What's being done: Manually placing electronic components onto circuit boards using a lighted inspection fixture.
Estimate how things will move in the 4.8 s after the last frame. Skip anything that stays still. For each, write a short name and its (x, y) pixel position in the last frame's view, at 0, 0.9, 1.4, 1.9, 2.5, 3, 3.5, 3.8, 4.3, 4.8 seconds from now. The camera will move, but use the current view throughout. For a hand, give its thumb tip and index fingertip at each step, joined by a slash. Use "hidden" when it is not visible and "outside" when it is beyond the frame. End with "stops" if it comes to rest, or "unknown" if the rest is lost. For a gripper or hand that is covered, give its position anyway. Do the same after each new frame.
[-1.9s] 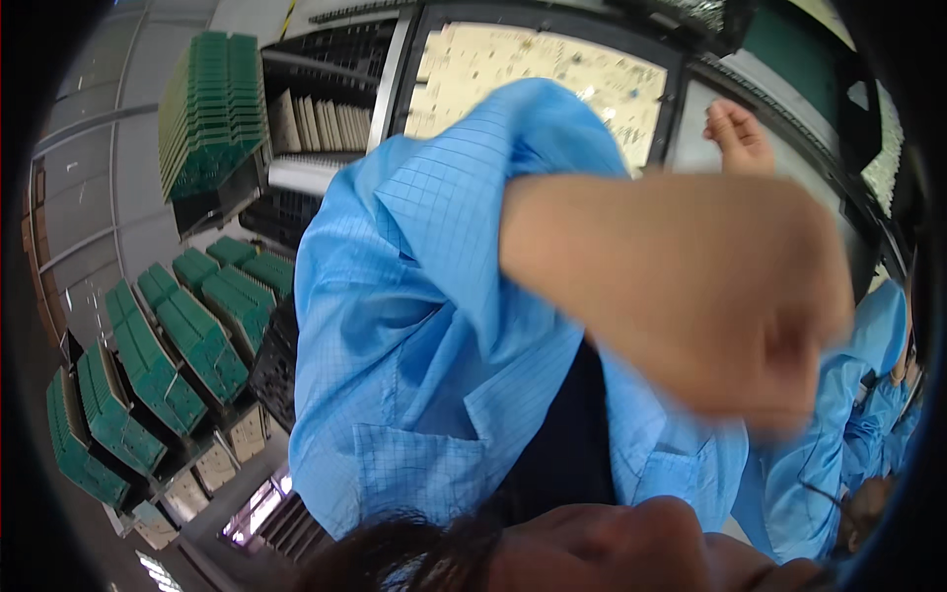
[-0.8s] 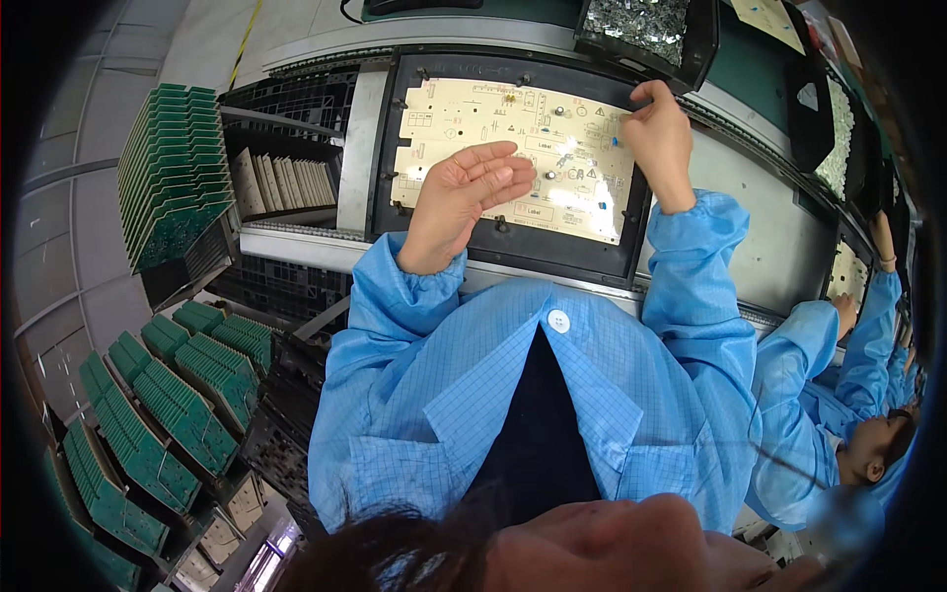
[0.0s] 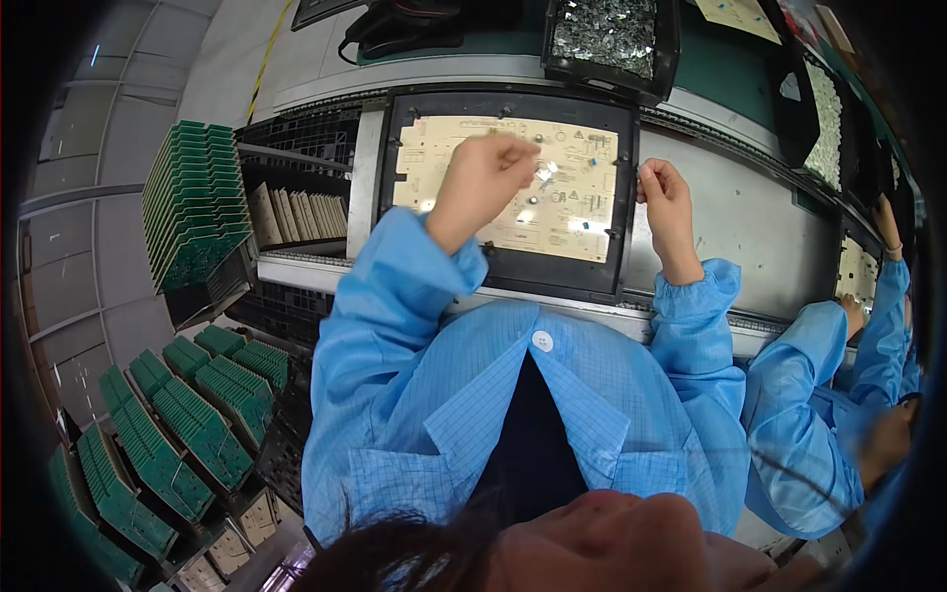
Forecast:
left hand: (531, 162)/(535, 157) (572, 129)/(568, 126) (575, 129)/(572, 127) (581, 135)/(580, 134) (541, 166)/(546, 155) (554, 165)/(553, 158) (546, 162)/(547, 153) (540, 177)/(542, 163) (593, 197)/(594, 189) (598, 202)/(598, 202)
right hand: (641, 166)/(635, 168) (659, 167)/(651, 165) (660, 166)/(655, 164) (654, 163)/(649, 160) (637, 146)/(641, 131) (623, 130)/(634, 114) (625, 139)/(628, 122) (578, 195)/(584, 184) (663, 183)/(668, 181) (666, 184)/(672, 184)

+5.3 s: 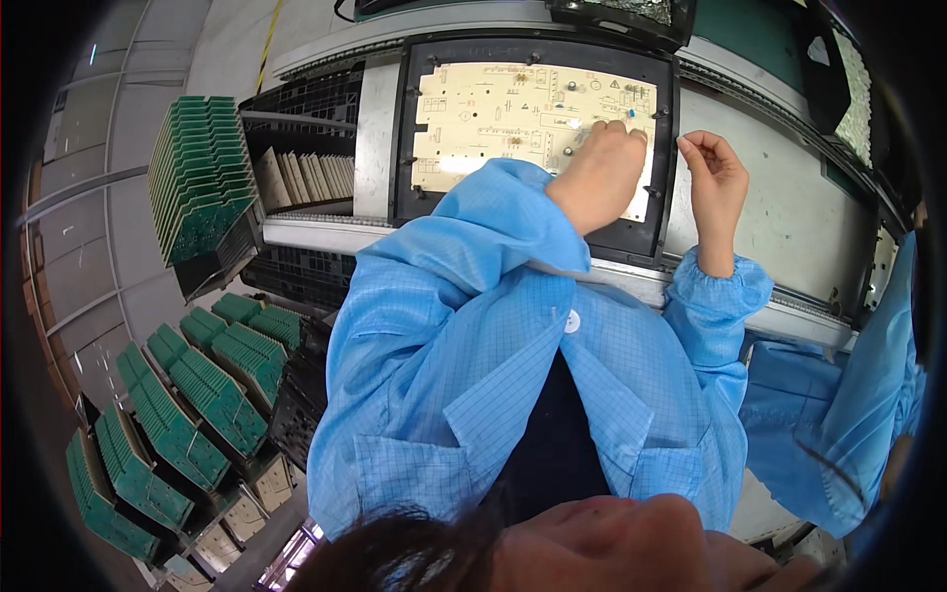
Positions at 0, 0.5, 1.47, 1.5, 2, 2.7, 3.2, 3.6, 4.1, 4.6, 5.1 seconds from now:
cream circuit board: (534, 133) (534, 133) (534, 133) (534, 133) (534, 133) (534, 133) (534, 133) (534, 133) (534, 133) (602, 144) (724, 177)
black carrier tray: (534, 142) (534, 142) (534, 142) (534, 142) (534, 142) (534, 142) (534, 142) (534, 142) (534, 142) (600, 152) (719, 183)
left hand: (614, 160)/(621, 153) (578, 128)/(576, 119) (596, 137)/(598, 133) (602, 140)/(604, 135) (628, 156)/(627, 146) (621, 174)/(634, 164) (584, 120)/(587, 110) (597, 143)/(594, 132) (588, 96)/(604, 87) (426, 75)/(453, 50) (332, 199)/(339, 181)
right hand: (680, 140)/(682, 135) (649, 156)/(654, 142) (653, 131)/(650, 121) (669, 130)/(666, 121) (721, 158)/(715, 146) (715, 160)/(712, 153) (675, 157)/(682, 148) (672, 159)/(682, 152) (694, 170)/(697, 152) (729, 186)/(740, 178) (802, 204)/(812, 191)

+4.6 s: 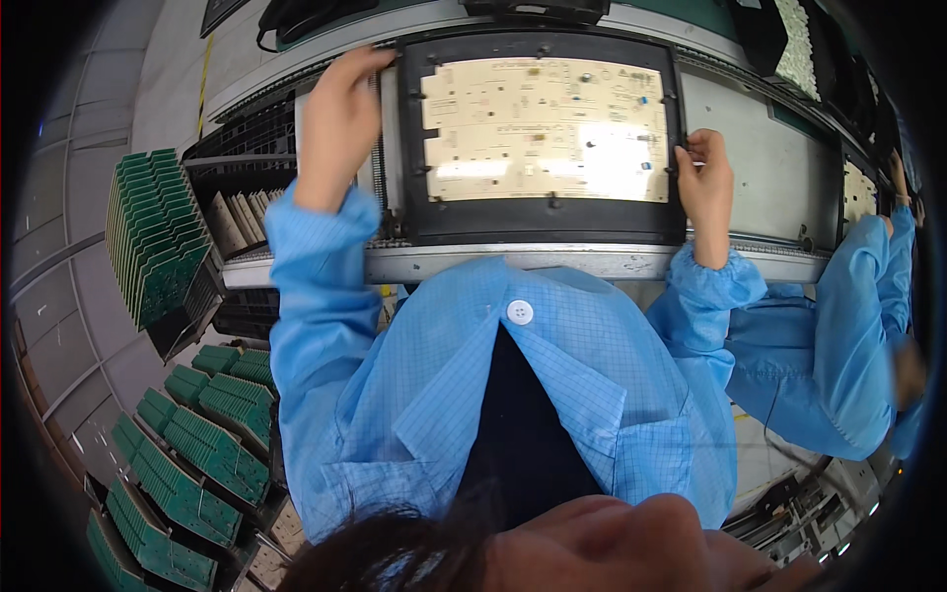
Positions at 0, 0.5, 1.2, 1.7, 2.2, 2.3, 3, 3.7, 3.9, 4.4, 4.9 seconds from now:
cream circuit board: (545, 127) (673, 140) hidden hidden hidden hidden (779, 153) stops
black carrier tray: (543, 136) (668, 146) hidden hidden hidden hidden (778, 157) stops
black carrier tray: hidden hidden (298, 472) (323, 458) (288, 483) (265, 460) (432, 154) stops
cream circuit board: hidden hidden hidden hidden hidden hidden (155, 295) (154, 311) (157, 309) (150, 364) (324, 146)
left hand: (357, 88)/(382, 58) (287, 229)/(291, 210) (308, 418)/(288, 431) (364, 479)/(369, 486) (332, 488)/(327, 507) (335, 486)/(310, 484) (294, 193)/(329, 188) (170, 242)/(151, 293) (168, 243)/(151, 289) (156, 365)/(141, 380) (238, 164)/(240, 132)
right hand: (681, 147)/(691, 138) (758, 153)/(767, 139) (603, 157)/(599, 139) (373, 243)/(362, 230) (298, 396)/(294, 381) (299, 365)/(273, 337) (587, 154)/(569, 112) (600, 95)/(571, 95) (634, 89)/(610, 87) (670, 99)/(670, 81) (551, 58)/outside

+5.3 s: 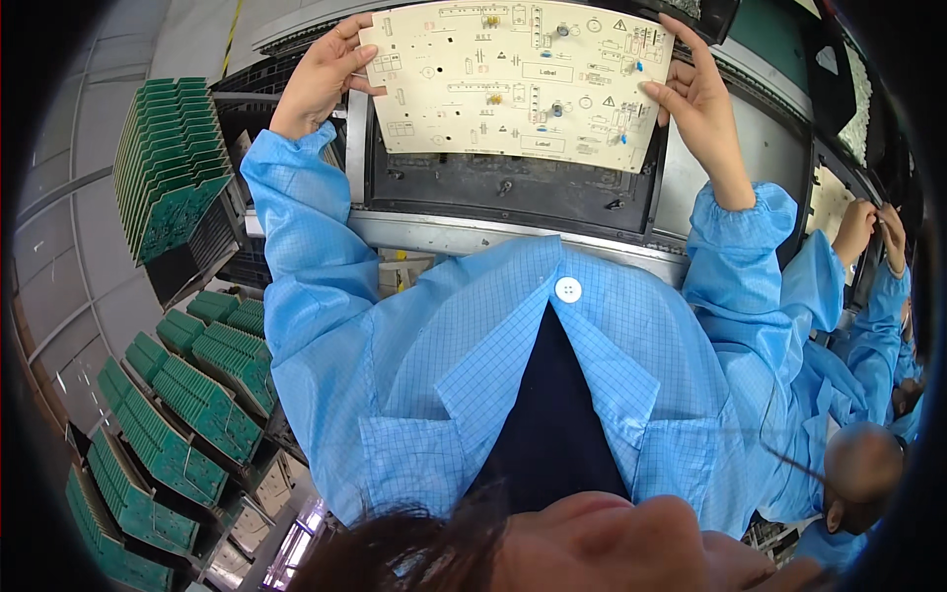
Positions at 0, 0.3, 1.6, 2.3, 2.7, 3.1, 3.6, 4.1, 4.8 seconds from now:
cream circuit board: (515, 83) (521, 91) (518, 111) (527, 113) stops
left hand: (374, 47)/(386, 22) (395, 53)/(399, 15) (428, 29)/(429, 22) (408, 59)/(403, 44) (391, 74)/(399, 56) (405, 130)/(399, 111) (415, 154)/(418, 135) (413, 165)/(430, 157) (392, 154)/(380, 123)
right hand: (651, 90)/(666, 20) (648, 97)/(655, 45) (658, 98)/(657, 92) (661, 67)/(668, 66) (667, 169)/(669, 139) (666, 176)/(669, 166) (634, 207)/(641, 202) (528, 199)/(533, 186) outside

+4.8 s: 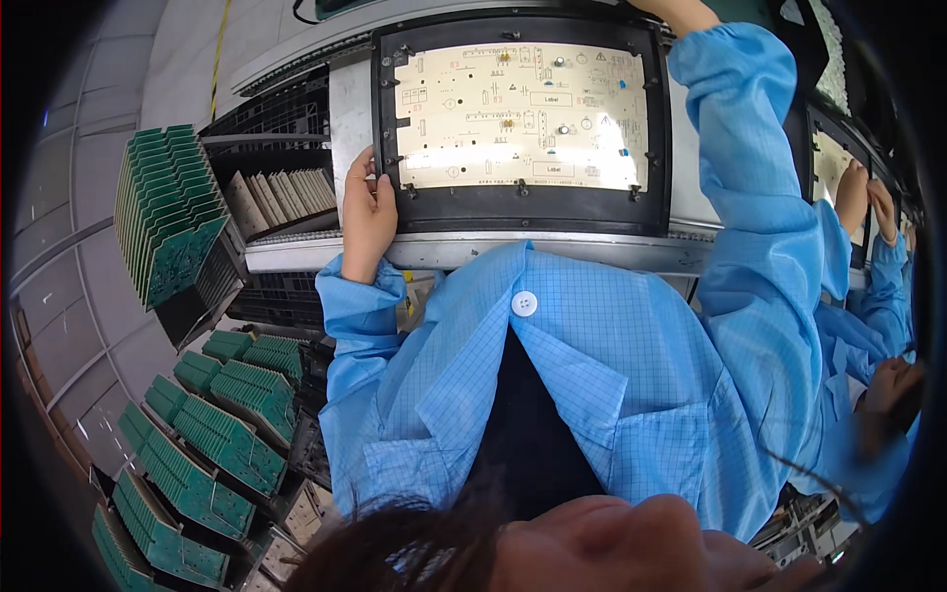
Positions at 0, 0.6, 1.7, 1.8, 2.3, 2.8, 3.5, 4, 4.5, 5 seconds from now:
left hand: (386, 177)/(370, 148) (336, 179)/(329, 162) (560, 97)/(556, 87) (557, 97)/(553, 88) (587, 54)/(582, 44) (597, 56)/(592, 53) (569, 92)/(562, 84) (564, 73)/(558, 67) (594, 54)/(594, 45) (610, 56)/(604, 47)
right hand: outside outside (662, 79)/(651, 81) (653, 84)/(643, 83) (628, 110)/(622, 104) (637, 106)/(627, 98) (636, 56)/(643, 35) (630, 50)/(643, 25) (644, 113)/(648, 102) (666, 93)/(670, 89)

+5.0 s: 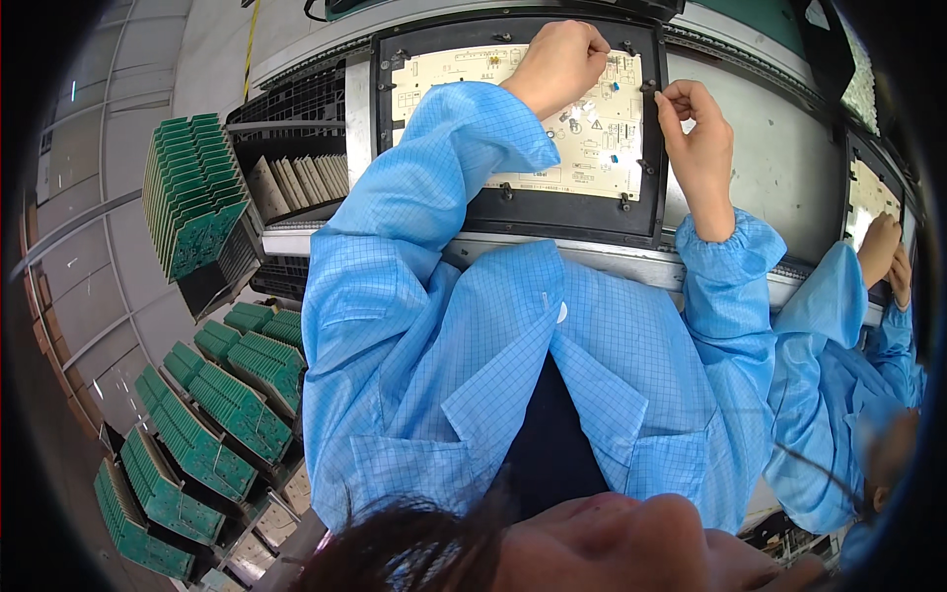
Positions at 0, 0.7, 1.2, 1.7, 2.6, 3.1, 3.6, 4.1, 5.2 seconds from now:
left hand: (605, 57)/(601, 47) (613, 65)/(606, 63) (630, 59)/(626, 58) (592, 95)/(587, 88) (632, 121)/(632, 115) (633, 130)/(632, 123) (610, 96)/(611, 85) (596, 118)/(588, 110) (646, 131)/(645, 122)
right hand: (661, 96)/(667, 92) (686, 89)/(683, 79) (660, 62)/(659, 51) (664, 54)/(666, 41) (703, 92)/(699, 80) (725, 111)/(719, 98) (689, 123)/(687, 115) (668, 131)/(669, 121) (714, 109)/(717, 103)

